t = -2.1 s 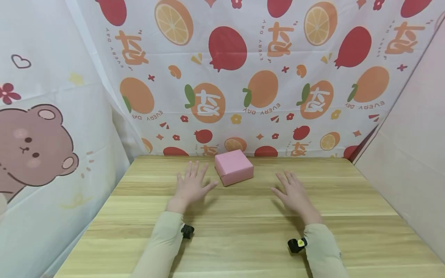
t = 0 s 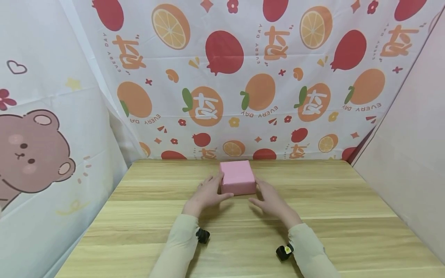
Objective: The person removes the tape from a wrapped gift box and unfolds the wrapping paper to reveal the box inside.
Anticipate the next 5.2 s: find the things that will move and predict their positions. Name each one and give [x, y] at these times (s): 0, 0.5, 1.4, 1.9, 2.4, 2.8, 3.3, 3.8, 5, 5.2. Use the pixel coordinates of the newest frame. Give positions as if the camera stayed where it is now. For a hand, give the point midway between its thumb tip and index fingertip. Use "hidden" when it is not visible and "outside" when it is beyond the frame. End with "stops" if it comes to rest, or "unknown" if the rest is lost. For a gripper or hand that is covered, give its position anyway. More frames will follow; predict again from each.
gift box wrapped in pink: [238, 177] [241, 185] [244, 194] [245, 194] [244, 192] [244, 189] [246, 189] [243, 184] [246, 184] [246, 187]
pink wrapping paper: [238, 177] [241, 185] [244, 194] [245, 194] [244, 192] [244, 189] [246, 189] [243, 184] [246, 184] [246, 187]
right hand: [240, 188] [243, 197] [253, 192] [250, 189] [248, 186] [249, 183] [253, 180] [251, 181] [251, 188] [252, 191]

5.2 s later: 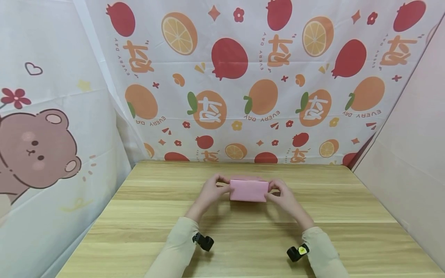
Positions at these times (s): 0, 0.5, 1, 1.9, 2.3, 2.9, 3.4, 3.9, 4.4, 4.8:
small piece of clear tape: hidden [260, 182] [262, 188] [261, 188] [260, 188] [262, 188] [265, 187] [270, 187] [273, 189] [277, 190]
small piece of clear tape: hidden [252, 192] [253, 202] stops
left hand: [219, 186] [219, 193] [221, 204] [224, 189] stops
right hand: [255, 194] [255, 205] [260, 213] [250, 187] [248, 188] [251, 189] [254, 188] [261, 189] [264, 191] [267, 193]

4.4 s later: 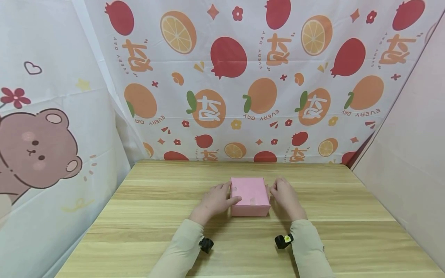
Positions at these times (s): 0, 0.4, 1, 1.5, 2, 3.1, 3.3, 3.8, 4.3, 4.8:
small piece of clear tape: [272, 188] [276, 189] [283, 192] hidden hidden hidden hidden hidden hidden hidden
small piece of clear tape: [252, 200] [252, 200] [252, 200] [253, 198] [256, 193] [258, 186] [258, 186] [259, 185] [264, 184] [268, 184]
right hand: [263, 190] [266, 192] [274, 195] [272, 192] [264, 189] [247, 185] [245, 187] [248, 187] [253, 187] [257, 188]

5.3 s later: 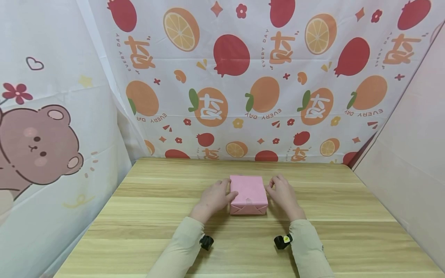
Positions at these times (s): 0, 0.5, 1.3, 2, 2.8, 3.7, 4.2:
small piece of clear tape: [248, 200] [248, 200] [252, 196] [256, 188] [256, 187] [258, 185] [263, 184]
right hand: [258, 189] [258, 186] [257, 185] [248, 184] [246, 186] [246, 185] [251, 185]

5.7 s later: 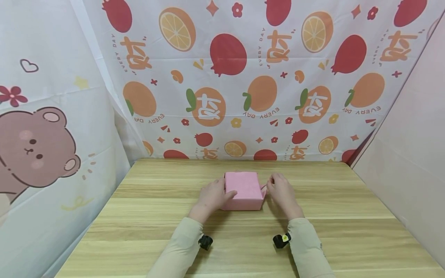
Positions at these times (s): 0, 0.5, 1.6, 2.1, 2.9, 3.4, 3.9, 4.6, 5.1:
left hand: [219, 186] [219, 187] [219, 181] [221, 180] [223, 182] [223, 182] [225, 184] [227, 188] [236, 180]
right hand: [258, 183] [256, 180] [243, 178] [244, 174] [244, 177] [244, 175] [244, 175] [244, 169] [246, 172]

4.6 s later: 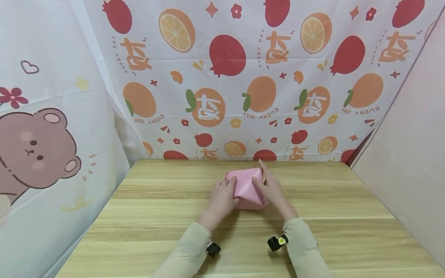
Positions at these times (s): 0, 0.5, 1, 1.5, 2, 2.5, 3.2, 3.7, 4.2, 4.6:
pink wrapping paper: [247, 189] [250, 192] [246, 203] [248, 216] [245, 221] stops
left hand: [226, 189] [235, 181] [234, 190] [236, 223] [230, 246] [226, 245] [210, 228] [208, 226] [212, 221] [213, 211]
right hand: [244, 169] [246, 172] [248, 196] [250, 231] [248, 253] [234, 268] [255, 229] [258, 224] [253, 218] [253, 212]

